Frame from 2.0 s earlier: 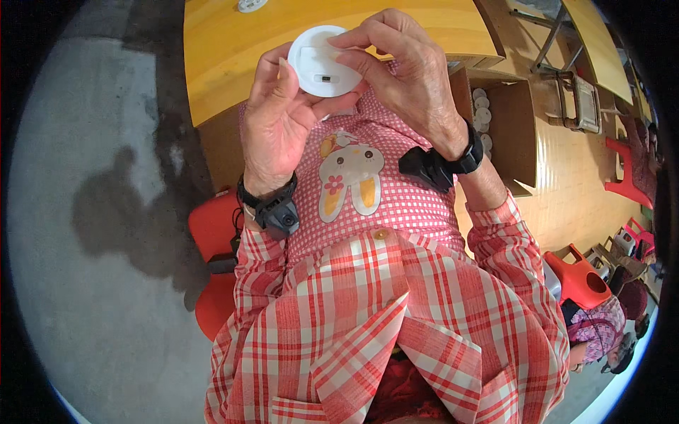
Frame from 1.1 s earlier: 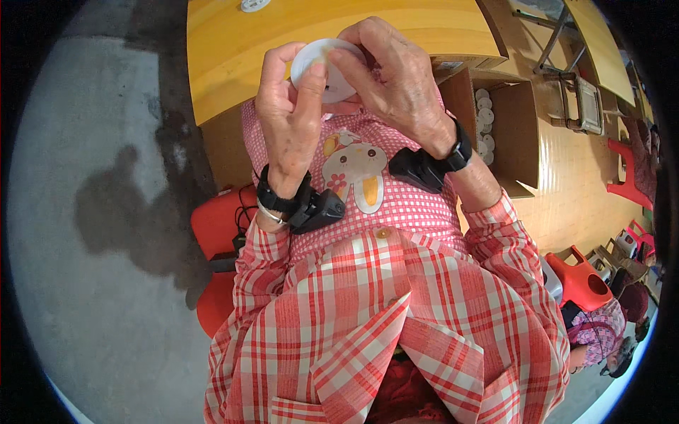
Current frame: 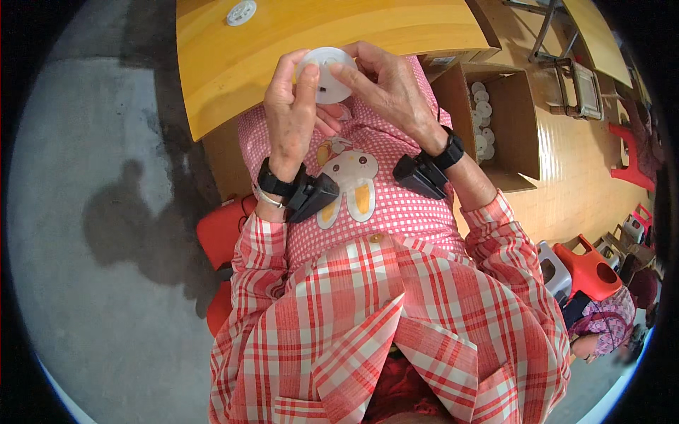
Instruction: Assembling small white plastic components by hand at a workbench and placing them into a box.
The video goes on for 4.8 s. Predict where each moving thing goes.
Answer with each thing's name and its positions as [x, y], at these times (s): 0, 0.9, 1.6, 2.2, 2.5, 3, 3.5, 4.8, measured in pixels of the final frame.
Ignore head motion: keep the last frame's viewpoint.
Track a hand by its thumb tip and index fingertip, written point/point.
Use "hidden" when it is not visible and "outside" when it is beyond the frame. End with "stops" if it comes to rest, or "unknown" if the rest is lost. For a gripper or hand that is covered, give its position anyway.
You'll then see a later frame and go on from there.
white round plastic base: [326, 75] [496, 134] hidden hidden hidden hidden hidden hidden
white round plastic base: [242, 13] [239, 10] [234, 45] [260, 52] [279, 59] [282, 62] [287, 84] [301, 76]
small white battery cover: hidden outside outside outside outside [311, 11] [307, 74] [324, 40]
left hand: [313, 67]/[316, 58] [245, 19]/[231, 5] [210, 46]/[229, 39] unknown
right hand: [336, 70]/[343, 66] [500, 154]/[500, 157] [471, 20]/[471, 16] outside outside [325, 3]/[312, 13] [322, 59]/[308, 54] [333, 31]/[340, 30]

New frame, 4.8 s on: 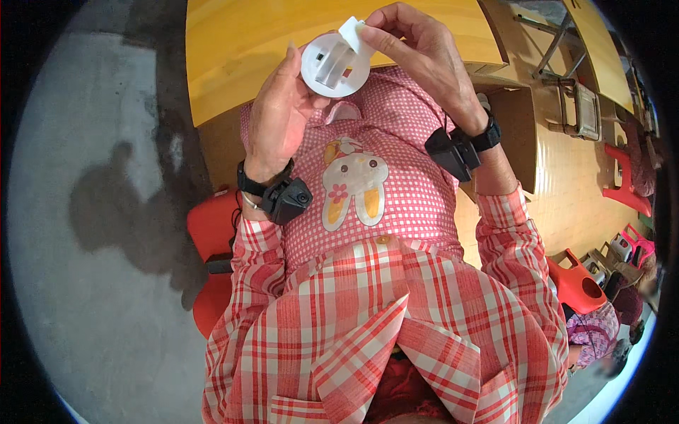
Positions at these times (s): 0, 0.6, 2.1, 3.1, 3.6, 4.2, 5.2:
white round plastic base: [335, 65] [330, 61] [333, 57] [336, 62] [335, 64] [337, 84] [335, 61]
small white battery cover: [353, 34] [366, 43] [333, 54] [337, 59] [337, 63] [338, 84] [337, 59]
left hand: [284, 50]/[325, 47] [287, 54]/[316, 44] [344, 91]/[311, 33] [342, 96]/[315, 39] [342, 99]/[316, 43] [340, 115]/[322, 61] [346, 95]/[313, 41]
right hand: [367, 26]/[371, 27] [376, 29]/[373, 32] [346, 42]/[371, 36] [361, 50]/[365, 32] [355, 70]/[350, 50] [358, 99]/[325, 87] [361, 51]/[371, 37]

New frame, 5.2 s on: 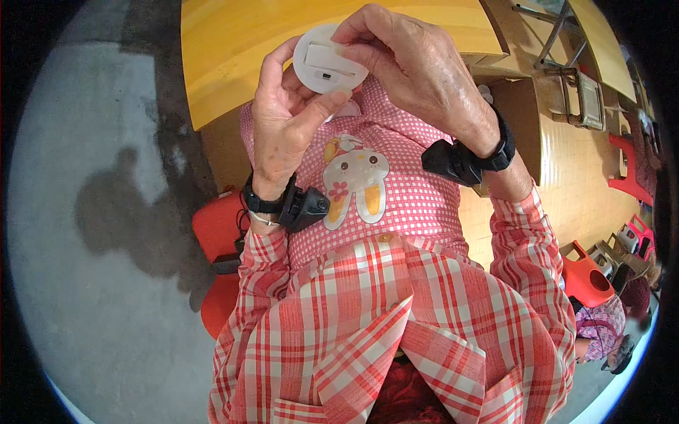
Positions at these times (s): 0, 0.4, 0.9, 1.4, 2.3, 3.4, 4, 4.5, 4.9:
white round plastic base: [330, 59] [329, 56] [330, 54] [327, 58] [326, 64] [327, 61] [382, 64] hidden hidden
small white battery cover: [330, 57] [329, 54] [332, 52] [329, 55] [326, 62] [328, 61] [382, 62] hidden hidden
left hand: [342, 94]/[306, 40] [343, 90]/[306, 37] [343, 87]/[307, 36] [338, 90]/[303, 39] [311, 60]/[309, 49] [315, 55]/[310, 44] [367, 57]/[363, 48] [295, 31]/[297, 38] [314, 22]/[317, 31]
right hand: [354, 48]/[364, 33] [347, 51]/[353, 36] [349, 48]/[347, 34] [343, 51]/[343, 36] [337, 59]/[348, 48] [347, 66]/[348, 56] [406, 65]/[403, 57] [473, 151]/[477, 154] [525, 67]/[525, 67]

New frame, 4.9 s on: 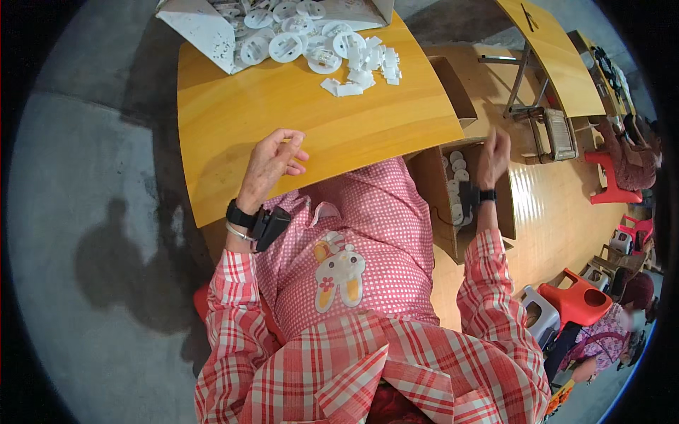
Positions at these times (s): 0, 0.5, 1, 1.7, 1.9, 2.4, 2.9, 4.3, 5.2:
white round plastic base: [324, 61] [319, 58] [283, 102] [298, 128] [299, 129] [298, 131] [299, 133] [303, 138] [302, 139]
small white battery cover: [349, 90] [349, 90] [349, 90] [353, 92] [353, 94] [333, 107] [325, 128] [325, 133] [326, 137]
left hand: [297, 137]/[300, 141] [299, 140]/[308, 144] [277, 117]/[296, 109] [280, 129]/[306, 124] [277, 129]/[306, 123] [271, 132]/[301, 122] [273, 134]/[301, 122] [274, 138]/[302, 128] [284, 141]/[300, 129]
right hand: [486, 133]/[486, 132] [321, 64]/[317, 49] [307, 112]/[300, 89] [360, 93]/[355, 81] [357, 94]/[353, 83] [341, 105]/[337, 102] [334, 125]/[329, 124] [345, 134]/[332, 127] [333, 140]/[330, 134]

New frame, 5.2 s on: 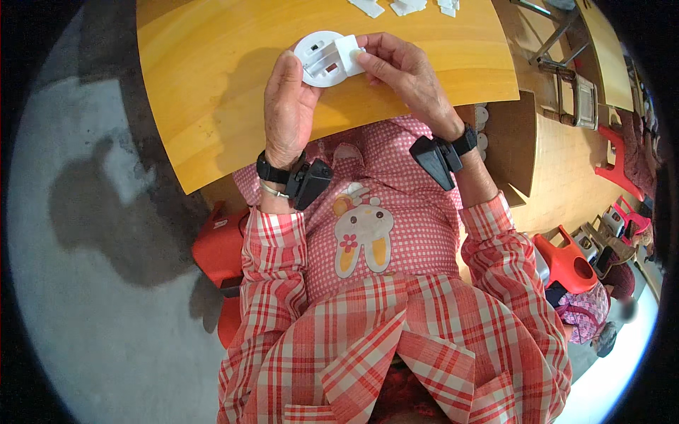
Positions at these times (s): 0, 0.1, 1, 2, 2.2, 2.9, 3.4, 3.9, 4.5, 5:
white round plastic base: [323, 58] [317, 57] [334, 59] [328, 52] [328, 51] [332, 56] [329, 62] [329, 69] [344, 60] [341, 66]
small white battery cover: [350, 55] [345, 64] [339, 33] [328, 50] [328, 50] [331, 55] [329, 61] [330, 68] [345, 59] [341, 65]
left hand: [288, 58]/[310, 42] [288, 58]/[307, 42] [294, 59]/[321, 44] [296, 59]/[308, 39] [295, 59]/[307, 39] [296, 60]/[312, 44] [299, 61]/[312, 49] [318, 65]/[312, 52] [331, 63]/[325, 52] [329, 66]/[321, 54]
right hand: [358, 58]/[351, 50] [355, 65]/[350, 57] [355, 32]/[350, 22] [341, 38]/[340, 27] [341, 40]/[340, 30] [354, 51]/[341, 34] [353, 65]/[340, 50] [339, 72]/[348, 55] [355, 60]/[361, 48] [345, 59]/[354, 52]

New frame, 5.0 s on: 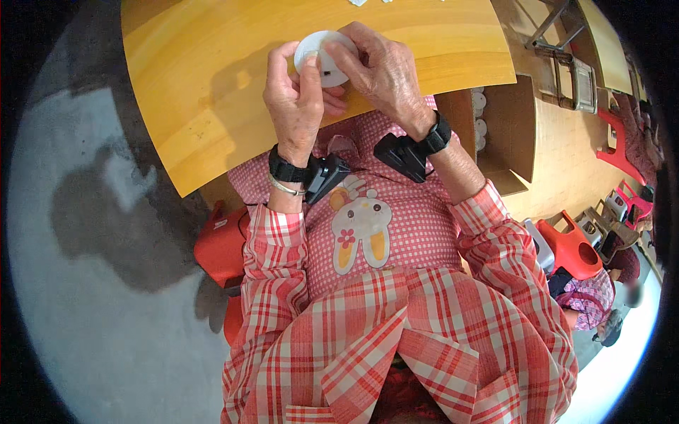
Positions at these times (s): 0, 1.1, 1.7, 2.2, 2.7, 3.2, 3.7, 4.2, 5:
white round plastic base: [326, 58] [444, 38] hidden hidden hidden hidden hidden hidden hidden
white round plastic base: hidden outside outside outside [277, 38] [288, 62] [296, 71] [308, 60] [307, 67]
small white battery cover: [326, 57] [444, 36] hidden hidden hidden hidden hidden hidden hidden
small white battery cover: hidden outside outside outside outside [344, 6] [334, 85] [329, 57] [324, 64]
left hand: [314, 59]/[305, 47] [326, 65]/[324, 54] outside outside [243, 40]/[271, 27] [263, 64]/[291, 44] [258, 69]/[292, 51] [258, 66]/[313, 55] [266, 69]/[292, 41]
right hand: [329, 51]/[339, 43] [467, 44]/[459, 42] [457, 140]/[461, 142] [520, 112]/[515, 111] [381, 7]/outside [345, 10]/outside [337, 76]/[330, 66] [330, 52]/[330, 43] [329, 59]/[327, 48]

